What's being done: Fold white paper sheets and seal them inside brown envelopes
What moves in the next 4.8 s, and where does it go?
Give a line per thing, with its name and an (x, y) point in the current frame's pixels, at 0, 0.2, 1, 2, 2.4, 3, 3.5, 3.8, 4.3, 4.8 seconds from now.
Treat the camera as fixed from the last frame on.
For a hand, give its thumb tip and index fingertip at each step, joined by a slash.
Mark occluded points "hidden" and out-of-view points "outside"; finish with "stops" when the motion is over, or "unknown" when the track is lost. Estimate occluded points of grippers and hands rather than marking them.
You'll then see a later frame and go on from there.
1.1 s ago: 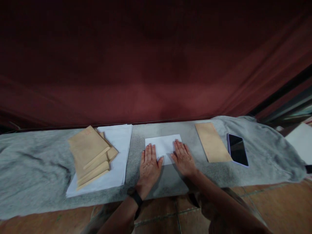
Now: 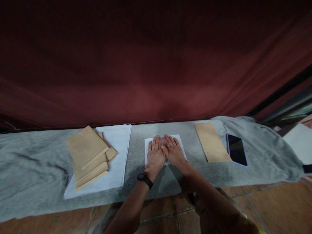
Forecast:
left hand: (161, 150)/(162, 139) (161, 148)/(160, 139) (158, 147)/(149, 139) (165, 159)/(164, 147) (168, 162)/(167, 150) (176, 170)/(175, 157) (184, 186)/(179, 166) (169, 169)/(174, 160) (160, 155)/(159, 144) (158, 153)/(150, 142)
right hand: (164, 147)/(163, 139) (164, 146)/(164, 138) (173, 145)/(176, 136) (168, 154)/(168, 143) (176, 150)/(177, 140) (173, 149)/(170, 140) (168, 153)/(163, 145) (168, 150)/(165, 141) (166, 151)/(166, 141) (172, 149)/(176, 138)

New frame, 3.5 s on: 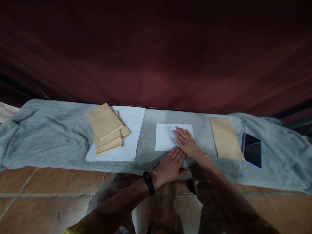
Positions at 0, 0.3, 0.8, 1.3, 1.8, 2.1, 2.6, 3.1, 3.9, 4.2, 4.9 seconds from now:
left hand: (189, 172)/(187, 154) (178, 154)/(183, 147) (170, 140)/(169, 130) (168, 138)/(161, 127) (166, 140)/(163, 128) (176, 151)/(175, 139) (170, 150)/(173, 142) (163, 149)/(172, 144) (159, 145)/(168, 138) (167, 150)/(173, 140) (164, 142)/(166, 138)
right hand: (177, 140)/(173, 132) (178, 138)/(176, 129) (175, 138)/(177, 129) (182, 138)/(187, 128) (187, 138)/(192, 128) (177, 145)/(176, 135) (187, 130)/(185, 124) (186, 127)/(186, 124) (190, 137)/(187, 132) (192, 132)/(189, 132) (186, 136)/(187, 140)

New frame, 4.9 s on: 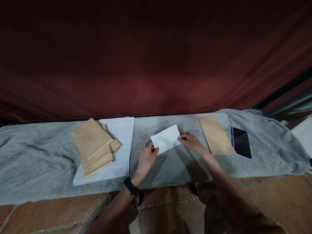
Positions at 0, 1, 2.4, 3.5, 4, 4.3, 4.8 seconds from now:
left hand: (158, 149)/(159, 145) (155, 144)/(150, 133) (166, 155)/(156, 143) (165, 149)/(165, 136) (164, 144)/(157, 134) (162, 143)/(155, 134) (164, 142)/(160, 132)
right hand: (179, 140)/(180, 144) (179, 141)/(180, 143) (171, 154)/(177, 140) (164, 146)/(164, 136) (170, 144)/(174, 133) (172, 143)/(177, 132) (172, 140)/(175, 131)

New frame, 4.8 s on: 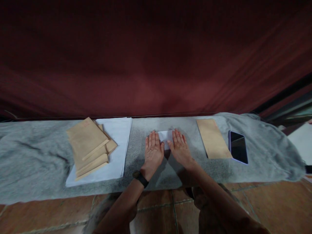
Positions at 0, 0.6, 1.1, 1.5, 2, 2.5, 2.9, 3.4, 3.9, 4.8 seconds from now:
left hand: (161, 144)/(157, 134) (166, 150)/(166, 140) (157, 151)/(164, 142) (158, 142)/(154, 135) (149, 144)/(153, 135) (158, 139)/(159, 132) (163, 141)/(155, 131) (160, 140)/(154, 132) (164, 145)/(165, 135) (163, 148)/(162, 136)
right hand: (169, 143)/(172, 133) (165, 139)/(166, 131) (167, 139)/(167, 131) (168, 139)/(168, 130) (169, 139)/(168, 130) (163, 142)/(162, 134) (166, 142)/(169, 133) (170, 140)/(173, 132) (166, 143)/(165, 135) (168, 148)/(171, 135)

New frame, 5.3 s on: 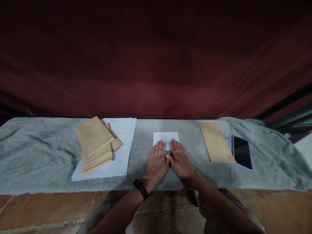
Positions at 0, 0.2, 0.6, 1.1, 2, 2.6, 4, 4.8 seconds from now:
left hand: (165, 157)/(165, 144) (166, 157)/(162, 144) (166, 158)/(158, 145) (164, 153)/(163, 140) (166, 147)/(157, 137) (168, 148)/(161, 136) (161, 142)/(155, 134) (157, 140)/(155, 135)
right hand: (167, 156)/(171, 142) (169, 156)/(173, 142) (172, 156)/(178, 142) (172, 151)/(174, 138) (172, 148)/(177, 137) (175, 147)/(177, 136) (172, 143)/(176, 133) (161, 155)/(164, 142)

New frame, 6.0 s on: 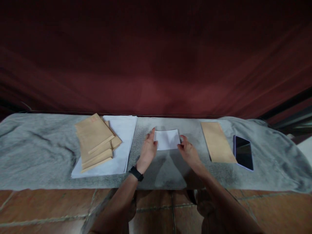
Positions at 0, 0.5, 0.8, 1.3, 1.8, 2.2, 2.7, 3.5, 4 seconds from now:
left hand: (154, 142)/(154, 129) (173, 154)/(175, 141) (169, 153)/(170, 141) (166, 153)/(156, 141) (166, 152)/(157, 139) (176, 153)/(176, 141) (169, 146)/(169, 136) (161, 142)/(154, 133) (169, 145)/(171, 135)
right hand: (180, 146)/(179, 137) (169, 149)/(169, 138) (170, 151)/(172, 140) (173, 152)/(179, 139) (174, 153)/(179, 139) (175, 149)/(176, 140) (172, 144)/(173, 136) (175, 142)/(179, 133) (166, 141)/(166, 133)

